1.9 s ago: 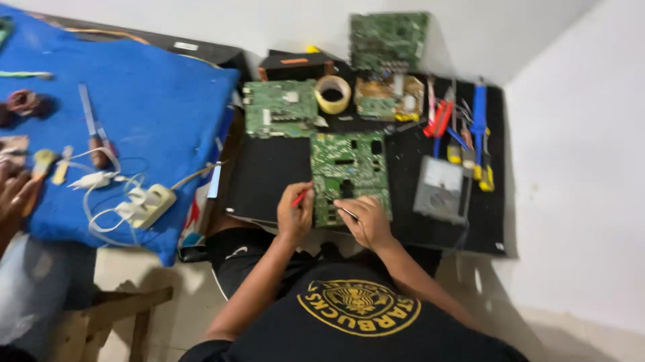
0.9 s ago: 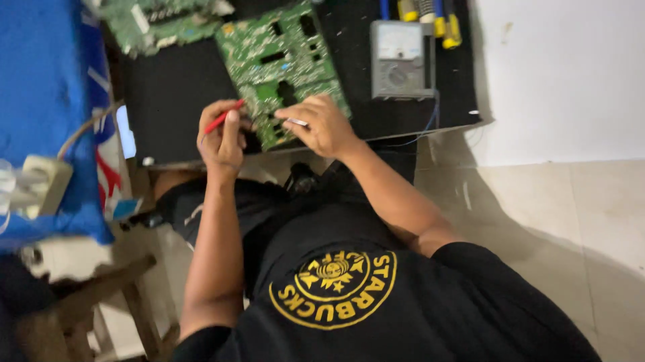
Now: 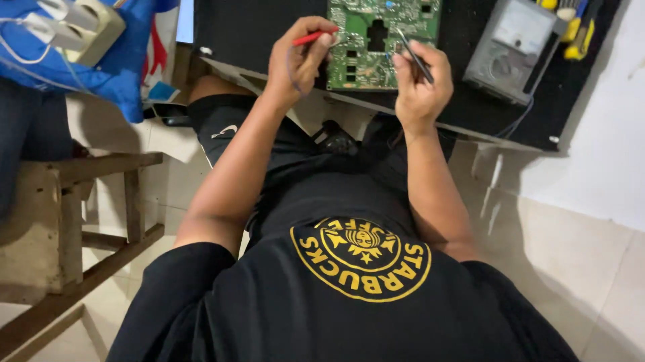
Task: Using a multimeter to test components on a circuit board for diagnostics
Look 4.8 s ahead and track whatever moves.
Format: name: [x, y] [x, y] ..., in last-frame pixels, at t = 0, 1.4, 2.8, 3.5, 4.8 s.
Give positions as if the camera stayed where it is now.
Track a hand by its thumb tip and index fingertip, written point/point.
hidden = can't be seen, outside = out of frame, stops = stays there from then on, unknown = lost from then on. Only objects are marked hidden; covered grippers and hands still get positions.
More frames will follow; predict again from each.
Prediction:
red multimeter probe: [312, 37] [303, 28] [350, 47] [350, 50] [350, 52]
black multimeter probe: [417, 59] [385, 50] [422, 68] [404, 66] [399, 64]
left hand: [328, 39]/[333, 29] [317, 31]/[314, 12] [362, 51]/[365, 37] [362, 53]/[367, 42] [361, 53]/[366, 46]
right hand: [396, 57]/[413, 45] [377, 56]/[378, 42] [410, 68]/[416, 57] [392, 65]/[395, 55] [387, 62]/[389, 52]

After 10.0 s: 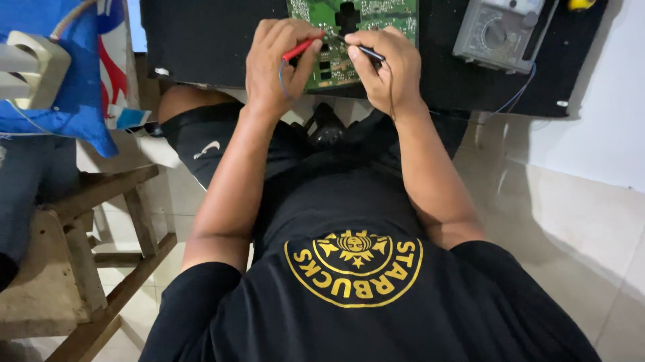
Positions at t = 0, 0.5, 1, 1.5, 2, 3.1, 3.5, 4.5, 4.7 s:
left hand: [317, 46]/[319, 36] [317, 45]/[318, 35] [316, 46]/[317, 37] [314, 45]/[315, 35] [314, 47]/[315, 38] [314, 44]/[315, 36] [314, 47]/[314, 39] [316, 55]/[317, 49] [317, 55]/[316, 51]

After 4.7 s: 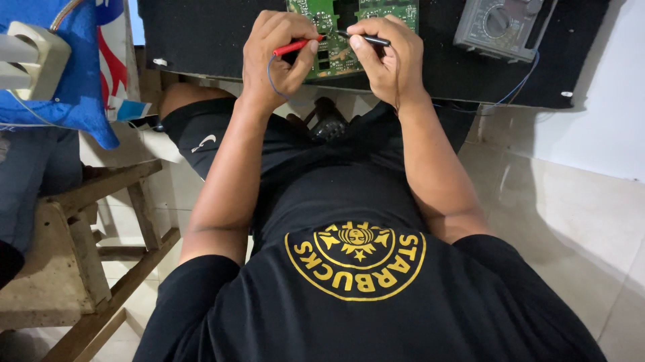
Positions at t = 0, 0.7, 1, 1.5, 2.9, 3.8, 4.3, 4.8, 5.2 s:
red multimeter probe: [296, 45] [298, 47] [298, 47] [298, 49] [291, 45] [268, 24] stops
black multimeter probe: [370, 38] [370, 39] [371, 41] [374, 40] [386, 33] [379, 33] [381, 34] [381, 32] [424, 21]
left hand: [314, 46]/[313, 41] [314, 47]/[313, 40] [315, 46]/[313, 40] [315, 49]/[313, 43] [310, 43]/[308, 37] [284, 17]/[280, 5] [278, 14]/[274, 5] [279, 15]/[277, 9] [278, 20]/[275, 14]
right hand: [353, 42]/[352, 31] [353, 42]/[352, 31] [354, 40]/[351, 31] [356, 41]/[354, 35] [369, 30]/[369, 20] [369, 36]/[369, 21] [368, 35]/[369, 22] [368, 34]/[370, 20] [408, 20]/[415, 6]

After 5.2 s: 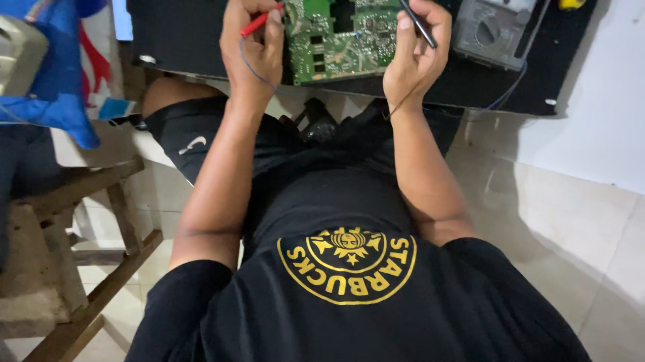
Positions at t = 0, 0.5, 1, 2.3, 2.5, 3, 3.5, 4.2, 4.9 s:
black multimeter probe: [419, 24] [391, 28] [391, 28] [396, 27] [394, 29] [400, 23] [396, 24] [394, 24] [401, 23]
right hand: [404, 22]/[411, 9] [378, 26]/[380, 15] [376, 26]/[378, 16] [381, 26]/[384, 17] [380, 26]/[383, 17] [385, 26]/[385, 17] [384, 24]/[388, 6] [380, 21]/[382, 5] [388, 20]/[390, 6]

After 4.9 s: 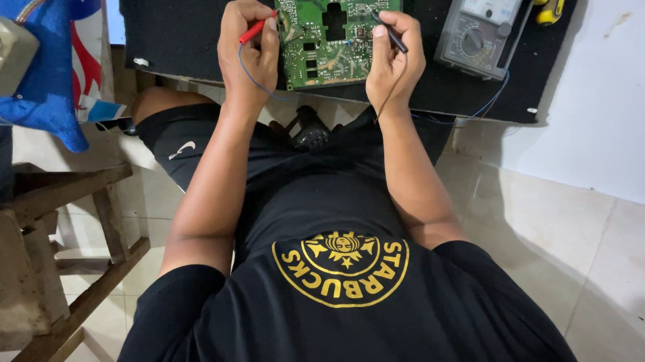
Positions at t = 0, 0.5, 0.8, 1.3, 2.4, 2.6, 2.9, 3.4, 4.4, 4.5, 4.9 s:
black multimeter probe: [392, 34] [390, 35] [379, 32] [367, 31] stops
right hand: [379, 31]/[381, 18] [377, 31]/[379, 19] [367, 34]/[370, 17] [355, 33]/[358, 13] [352, 36]/[352, 16] stops

